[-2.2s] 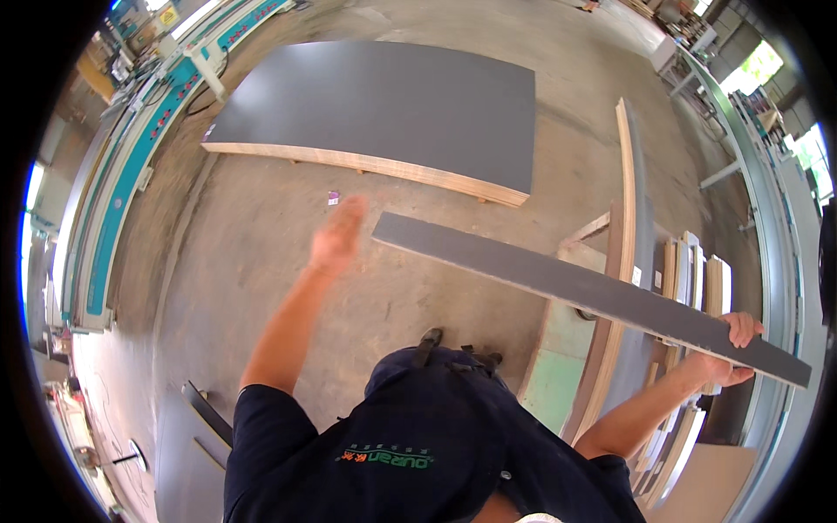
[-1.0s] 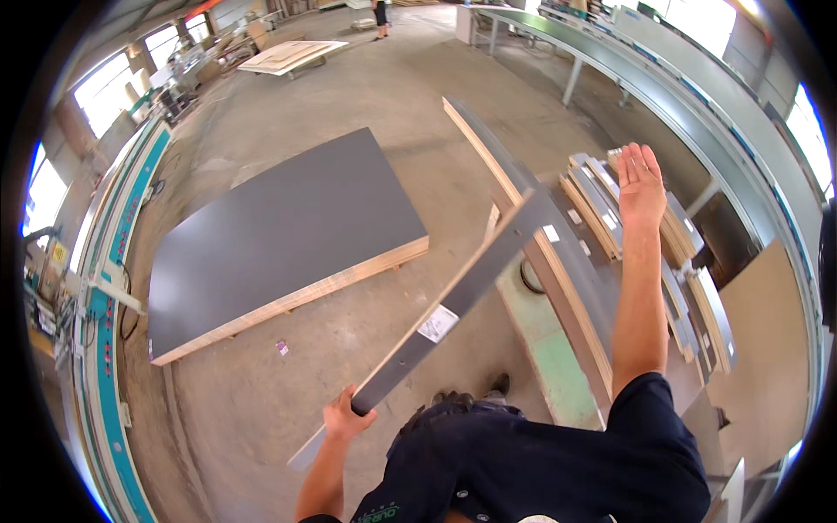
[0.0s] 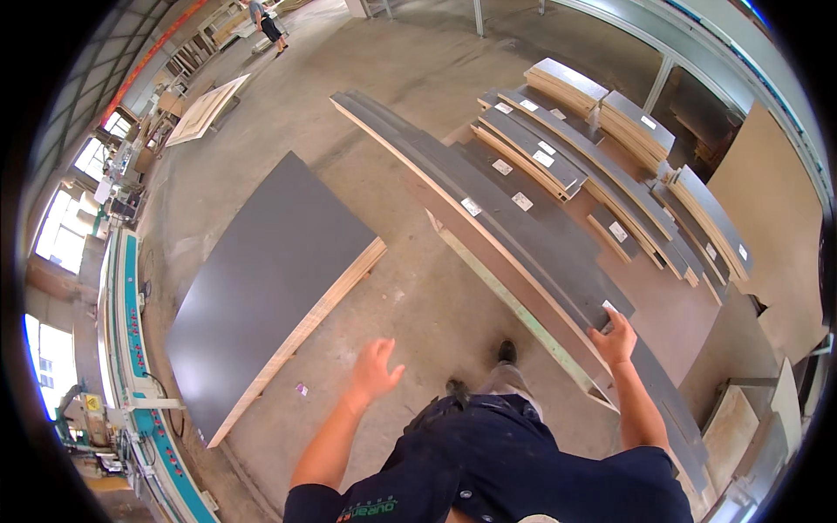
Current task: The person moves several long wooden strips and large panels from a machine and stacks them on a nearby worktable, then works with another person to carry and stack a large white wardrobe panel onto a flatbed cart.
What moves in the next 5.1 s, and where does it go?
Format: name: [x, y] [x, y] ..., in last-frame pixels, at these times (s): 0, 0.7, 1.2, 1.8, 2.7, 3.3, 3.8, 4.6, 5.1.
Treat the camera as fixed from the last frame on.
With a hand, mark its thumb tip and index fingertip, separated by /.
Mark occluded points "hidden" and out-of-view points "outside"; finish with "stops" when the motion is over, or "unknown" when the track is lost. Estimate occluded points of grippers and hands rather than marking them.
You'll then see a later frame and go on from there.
long gray wooden strip: [578, 272] [559, 239] [542, 224] [522, 204] hidden hidden hidden hidden hidden
left hand: [401, 369]/[392, 343] [415, 390]/[399, 379] [413, 380]/[400, 379] [366, 315]/[361, 321] [295, 207]/[296, 218] [290, 159]/[297, 171] [272, 140]/[276, 146] [250, 108]/[251, 111] [263, 108]/[264, 112]
right hand: [594, 330]/[606, 310] [603, 296]/[614, 281] [592, 289]/[603, 273] [585, 263]/[604, 240] [334, 122]/[334, 117] [362, 103]/[364, 102] [327, 81]/[328, 82] [317, 82]/[320, 83] [286, 55]/[287, 56]

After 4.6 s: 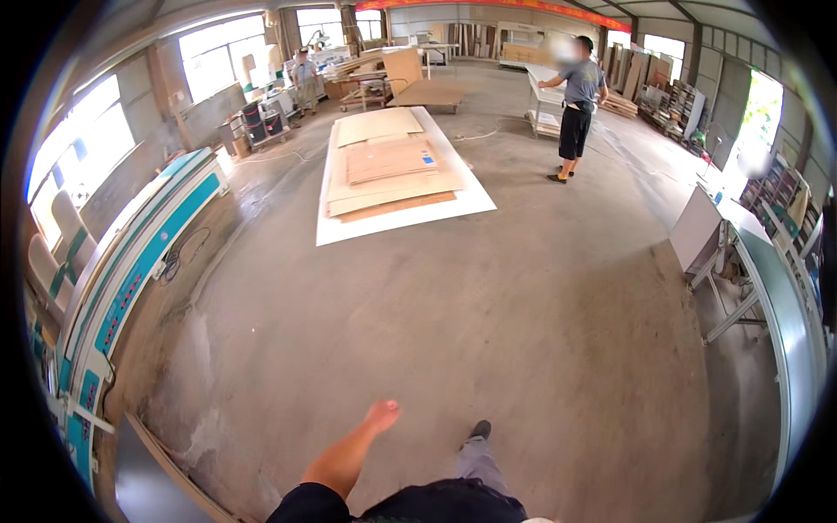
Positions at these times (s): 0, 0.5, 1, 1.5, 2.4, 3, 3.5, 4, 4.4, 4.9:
left hand: [396, 415]/[394, 418] [429, 402]/[422, 414] [490, 229]/[485, 235] [480, 253]/[478, 257] [478, 156]/[478, 159] [431, 110]/[428, 113] [480, 101]/[479, 103] [479, 94]/[478, 96] [514, 72]/[514, 73] [534, 72]/[536, 74]
right hand: [533, 519]/[534, 517] [579, 329]/[578, 328] [579, 325]/[579, 328] [581, 195]/[580, 196] [536, 154]/[536, 155] [530, 130]/[531, 131] [516, 109]/[516, 112] [521, 97]/[521, 98] [520, 87]/[521, 89] [526, 73]/[526, 77]

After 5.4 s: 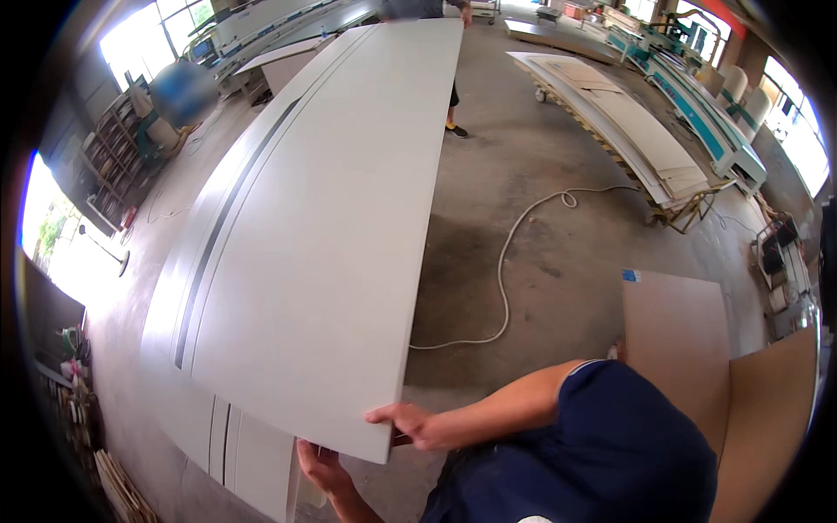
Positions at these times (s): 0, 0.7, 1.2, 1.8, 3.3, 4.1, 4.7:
large white panel with black stripes: [320, 209] [510, 120] [660, 91] [633, 83] [623, 129] [584, 81] [584, 81]
left hand: [293, 438]/[298, 423] [534, 308]/[500, 260] [646, 184]/[621, 160] [607, 146]/[610, 161] [626, 170]/[612, 171] [616, 171]/[605, 175] [542, 136]/[544, 139]
right hand: [370, 415]/[368, 417] [612, 298]/[590, 309] [635, 249]/[624, 260] [693, 158]/[680, 153] [660, 172]/[656, 179] [655, 191]/[657, 198] [603, 141]/[605, 145]

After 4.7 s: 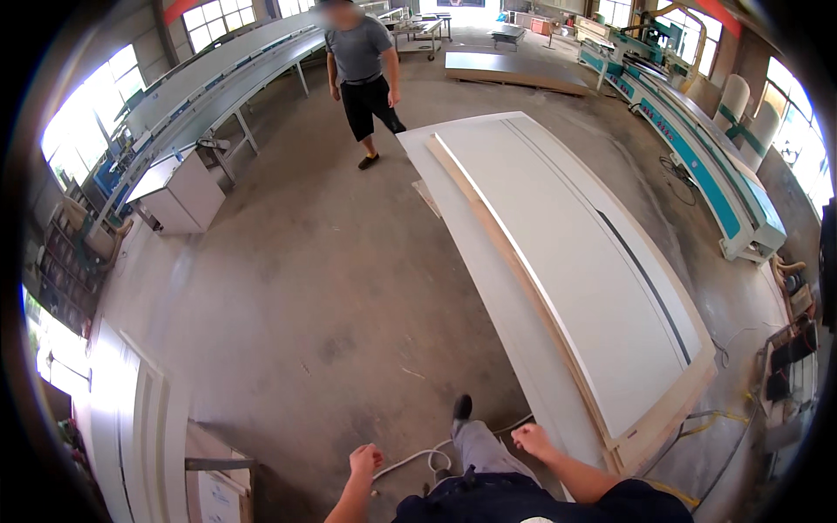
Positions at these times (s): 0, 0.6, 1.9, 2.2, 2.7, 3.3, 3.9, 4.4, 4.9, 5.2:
left hand: [370, 447]/[375, 449] [335, 235]/[339, 237] unknown
right hand: [509, 435]/[512, 439] [341, 250]/[335, 242] [339, 89]/[340, 86] [365, 73]/[366, 71] [404, 52]/[406, 50] [461, 50]/[465, 49] [519, 60]/[522, 61] [549, 86]/[550, 90] [573, 102]/[573, 106] [573, 105]/[573, 107]

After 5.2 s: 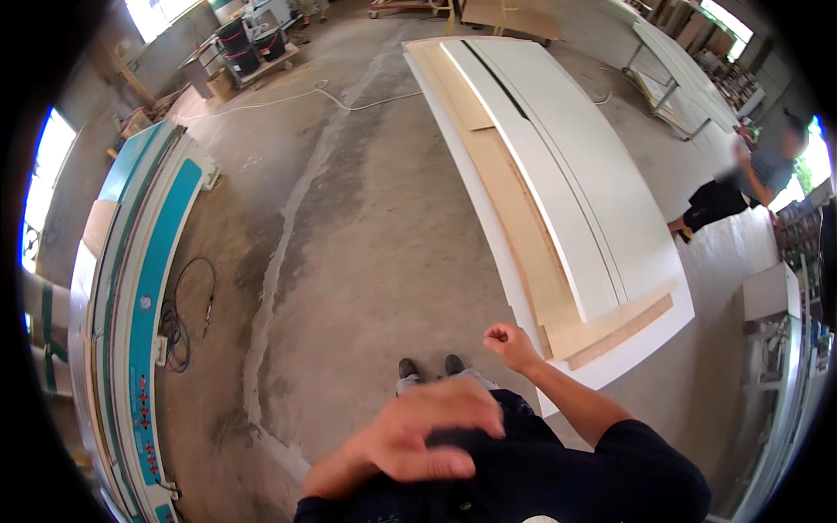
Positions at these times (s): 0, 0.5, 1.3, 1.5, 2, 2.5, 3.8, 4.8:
large white panel with black stripes: [572, 160] [572, 160] [572, 160] [572, 160] [572, 160] [572, 160] [572, 160] [564, 190]
left hand: [466, 454]/[488, 422] [346, 522]/outside outside [653, 465]/[651, 462] [569, 422]/[565, 425] [558, 417]/[558, 421] [588, 394]/[590, 399] [582, 431]/[585, 435]
right hand: [485, 342]/[486, 340] [505, 404]/[508, 401] [603, 444]/[601, 438] [606, 448]/[603, 445] [645, 402]/[642, 403] [646, 356]/[646, 359] [639, 189]/[642, 173] [626, 291]/[620, 296]

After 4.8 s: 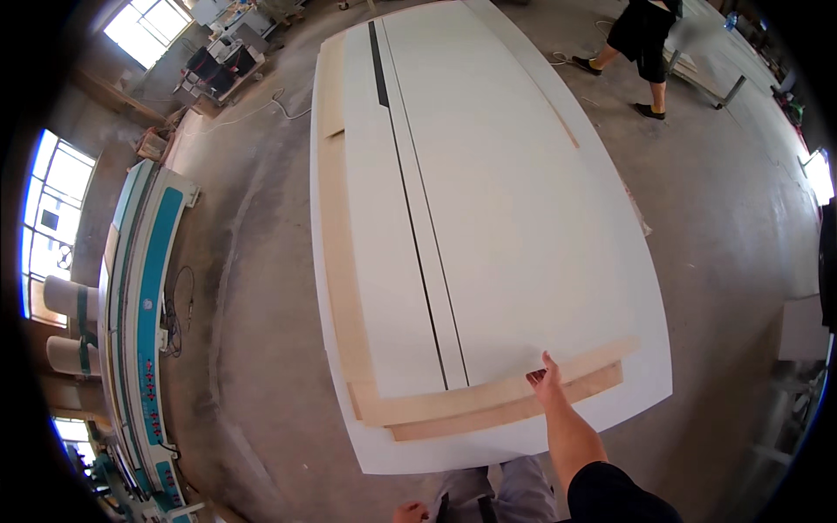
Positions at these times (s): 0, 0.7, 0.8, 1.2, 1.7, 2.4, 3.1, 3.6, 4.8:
large white panel with black stripes: [477, 190] [469, 163] [464, 153] [471, 139] [499, 147] [701, 181] [708, 126] [675, 83] outside
left hand: [420, 507]/[424, 512] [430, 493]/[434, 496] [429, 487]/[432, 489] [385, 388]/[398, 389] [388, 367]/[399, 357] [540, 349]/[545, 343] [666, 309]/[664, 299] [674, 208]/[671, 204] [543, 19]/[546, 24]
right hand: [545, 352]/[539, 355] [557, 336]/[544, 335] [559, 329]/[544, 328] [567, 320]/[553, 317] [547, 352]/[545, 347] [753, 352]/[743, 346] [758, 303]/[752, 300] [744, 234]/[735, 232] [659, 21]/[656, 25]

